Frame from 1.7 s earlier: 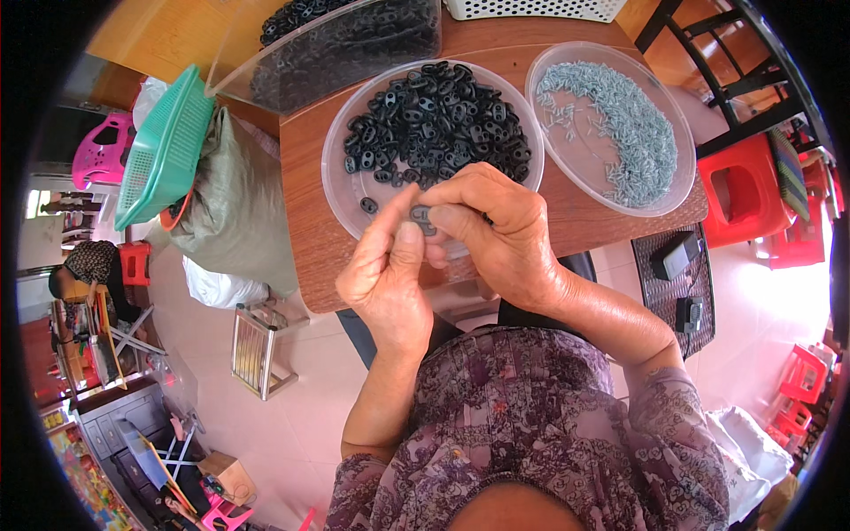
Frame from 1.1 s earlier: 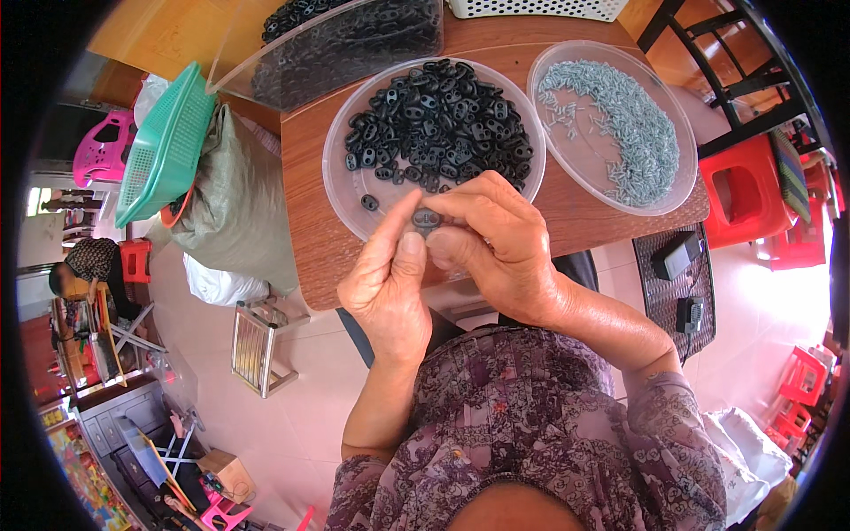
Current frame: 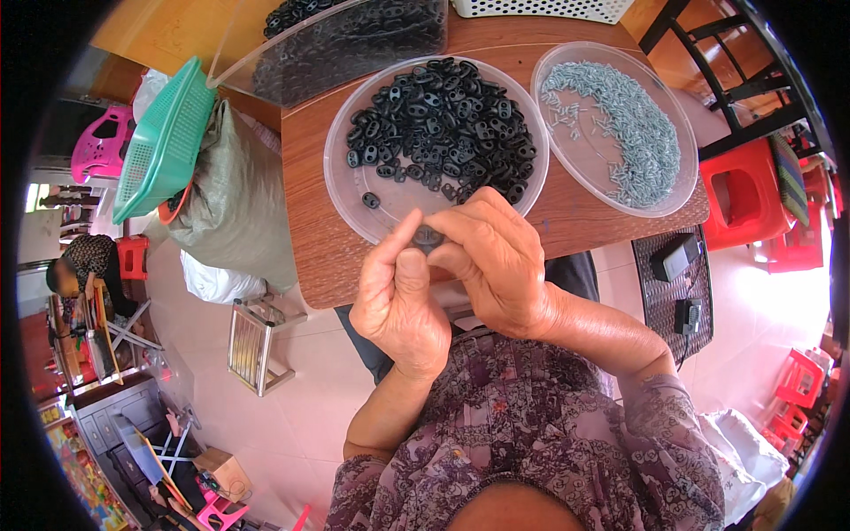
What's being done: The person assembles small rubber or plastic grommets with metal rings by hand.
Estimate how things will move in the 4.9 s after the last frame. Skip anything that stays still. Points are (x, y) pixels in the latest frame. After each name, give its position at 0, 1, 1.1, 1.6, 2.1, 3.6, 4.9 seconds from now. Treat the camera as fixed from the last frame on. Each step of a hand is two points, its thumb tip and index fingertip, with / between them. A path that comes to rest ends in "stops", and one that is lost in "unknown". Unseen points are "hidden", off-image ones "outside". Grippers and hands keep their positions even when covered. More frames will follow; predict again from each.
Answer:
black plastic cord lock: (428, 238) (463, 208) (488, 159) outside hidden hidden hidden
small black plastic insert: (371, 200) (371, 200) hidden hidden hidden hidden (442, 197)
left hand: (409, 253)/(405, 219) (407, 214)/(409, 195) (379, 189)/(383, 171) (398, 200)/(397, 185) (391, 187)/(394, 167) (399, 191)/(391, 176) (441, 201)/(435, 188)
right hand: (442, 255)/(441, 225) (481, 210)/(477, 196) (498, 163)/(498, 151) outside outside (591, 139)/(593, 134) (473, 199)/(472, 189)

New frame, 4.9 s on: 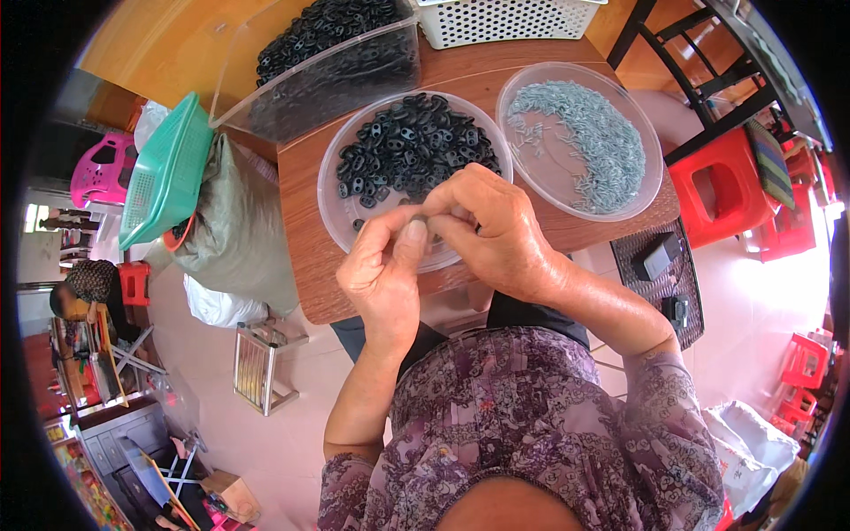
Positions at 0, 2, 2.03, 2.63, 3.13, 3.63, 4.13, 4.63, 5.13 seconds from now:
small black plastic insert: (418, 220) (420, 233) (420, 234) (414, 231) (399, 229) (382, 223) (329, 232) (323, 242) (354, 236)
black oval plastic housing: (359, 224) (359, 224) (359, 224) (359, 224) (359, 224) (359, 224) (359, 224) (374, 222) (392, 220)
small metal spring: hidden (426, 224) (426, 224) hidden hidden hidden (331, 225) (327, 234) (359, 229)
left hand: (418, 224)/(413, 213) (421, 242)/(411, 224) (421, 242)/(410, 223) (413, 238)/(407, 226) (400, 232)/(396, 222) (385, 226)/(381, 218) (329, 233)/(320, 218) (320, 242)/(315, 230) (350, 236)/(349, 225)
right hand: (444, 220)/(442, 212) (438, 232)/(432, 214) (438, 232)/(433, 214) (429, 225)/(422, 212) (418, 231)/(413, 225) (401, 215)/(399, 214) (411, 189)/(407, 182) (368, 230)/(369, 218) (403, 224)/(388, 210)

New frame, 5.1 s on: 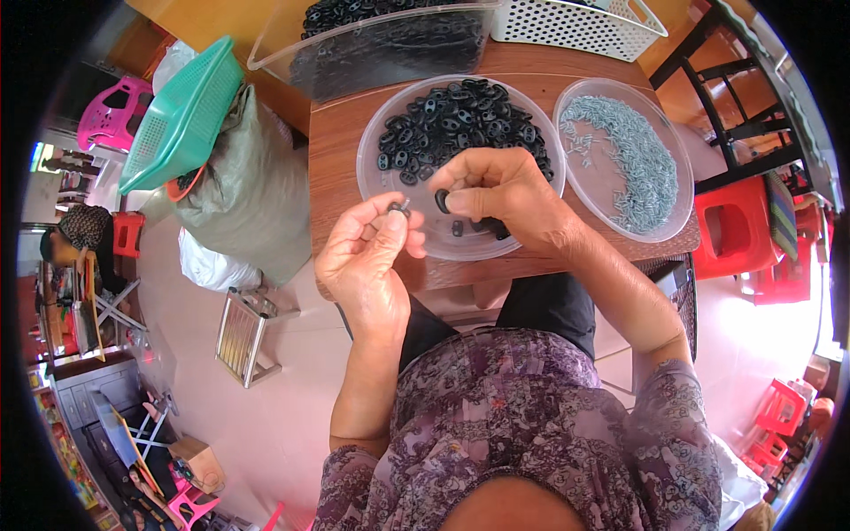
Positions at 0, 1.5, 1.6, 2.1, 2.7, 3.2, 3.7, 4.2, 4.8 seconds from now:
small black plastic insert: (398, 210) (426, 199) (426, 199) (456, 225) (456, 225) (455, 224) (454, 219) (454, 217) (461, 225)
black oval plastic housing: (442, 200) (447, 222) (448, 224) (470, 200) (465, 203) (461, 205) (457, 207) (460, 209) (468, 212)
small metal spring: (405, 203) (435, 193) (436, 193) (460, 216) (460, 216) hidden hidden hidden hidden
left hand: (396, 210)/(393, 197) (427, 202)/(419, 186) (426, 201)/(418, 185) (447, 223)/(441, 205) (449, 223)/(437, 199) (449, 224)/(437, 200) (448, 217)/(435, 195) (449, 215)/(445, 195) (458, 231)/(450, 195)
right hand: (451, 207)/(436, 190) (457, 233)/(450, 210) (462, 232)/(454, 209) (481, 207)/(465, 193) (476, 206)/(462, 197) (472, 207)/(460, 199) (468, 216)/(458, 207) (471, 223)/(465, 205) (481, 232)/(478, 199)

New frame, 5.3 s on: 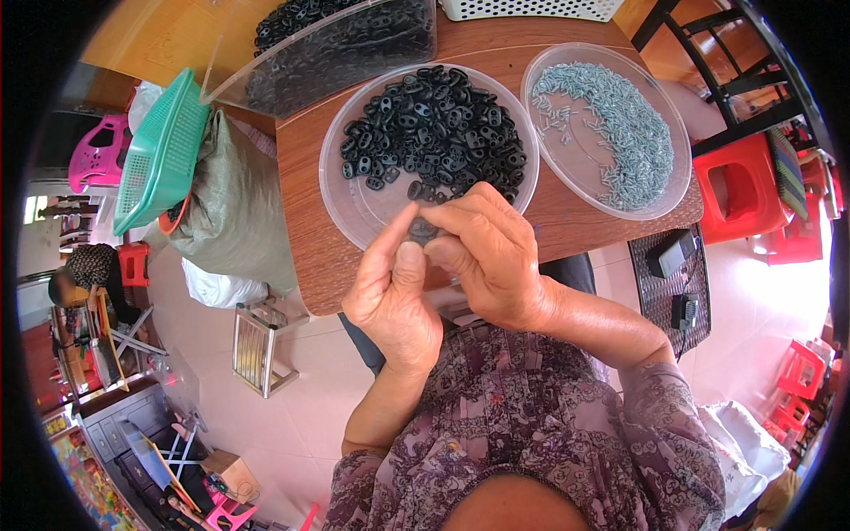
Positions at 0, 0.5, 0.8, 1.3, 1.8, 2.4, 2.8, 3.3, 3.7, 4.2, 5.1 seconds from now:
left hand: (412, 241)/(400, 210) (411, 258)/(396, 225) (408, 244)/(400, 219) (311, 339)/(300, 285) unknown
right hand: (436, 246)/(436, 212) (430, 257)/(434, 224) (436, 241)/(434, 216) (484, 91)/(489, 83) (496, 35)/(496, 28) (530, 143)/(524, 131) (612, 141)/(607, 128) (582, 149)/(569, 139) (581, 148)/(576, 136) (568, 147)/(569, 145) (469, 216)/(461, 208)

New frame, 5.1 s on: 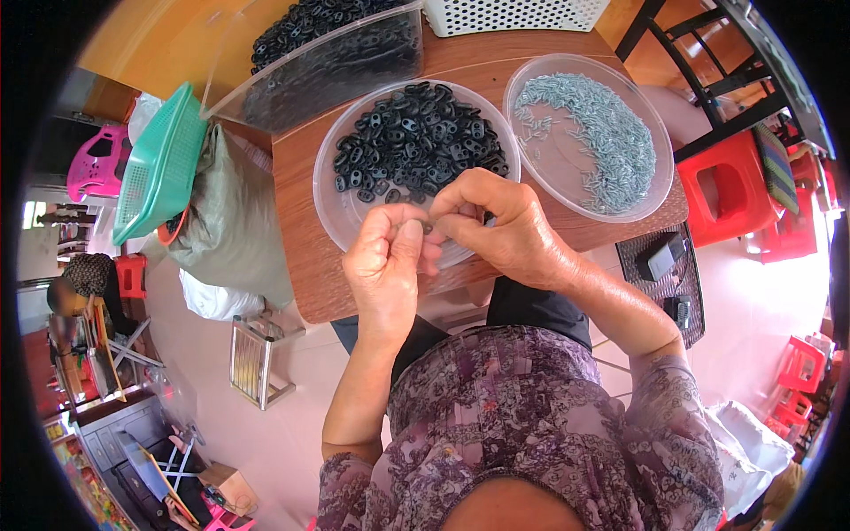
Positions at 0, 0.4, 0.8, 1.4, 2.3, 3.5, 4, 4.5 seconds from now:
small black plastic insert: (425, 227) (419, 228) (419, 235) (422, 236) (414, 230) (358, 231) stops
small metal spring: hidden hidden hidden (429, 230) hidden (363, 224) stops
left hand: (418, 219)/(423, 214) (418, 230)/(417, 214) (420, 239)/(412, 216) (418, 245)/(413, 223) (408, 232)/(395, 223) (358, 232)/(356, 214) (349, 234)/(347, 217) unknown
right hand: (452, 225)/(445, 217) (440, 229)/(436, 217) (441, 233)/(431, 213) (442, 237)/(434, 217) (430, 227)/(431, 222) (431, 237)/(423, 228) (411, 201)/(403, 194) (407, 206)/(395, 198)

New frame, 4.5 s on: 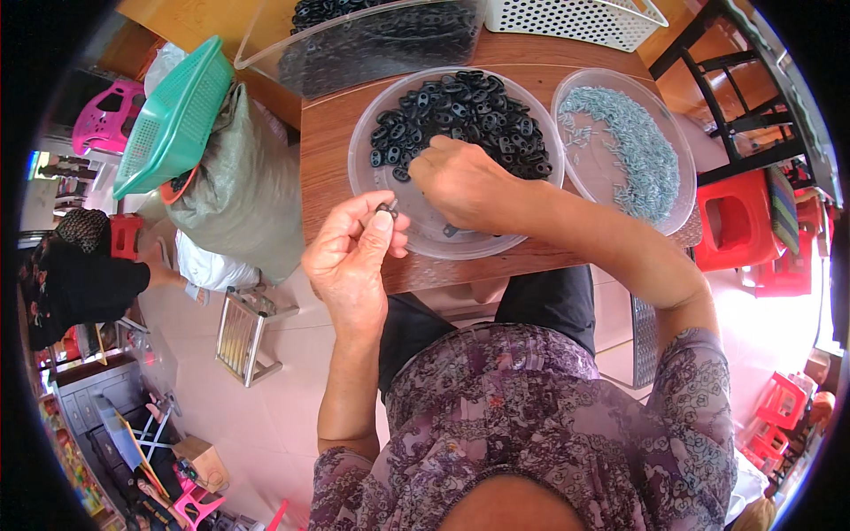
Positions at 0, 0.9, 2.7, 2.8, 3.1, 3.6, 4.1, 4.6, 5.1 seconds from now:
small black plastic insert: (395, 206) (407, 199) (452, 224) (453, 224) (450, 222) (450, 227) (452, 231) (452, 234) hidden
black oval plastic housing: hidden (434, 211) (462, 207) (462, 207) (459, 207) (464, 209) (466, 202) (459, 205) (457, 208)
small metal spring: (400, 198) (410, 189) hidden hidden hidden (449, 215) (453, 220) (454, 225) hidden
right hand: (440, 192)/(430, 182) (445, 221)/(447, 202) (468, 220)/(457, 201) (470, 219)/(458, 199) (467, 217)/(456, 202) (471, 210)/(458, 197) (476, 191)/(459, 190) (468, 195)/(456, 193) (465, 199)/(457, 196)

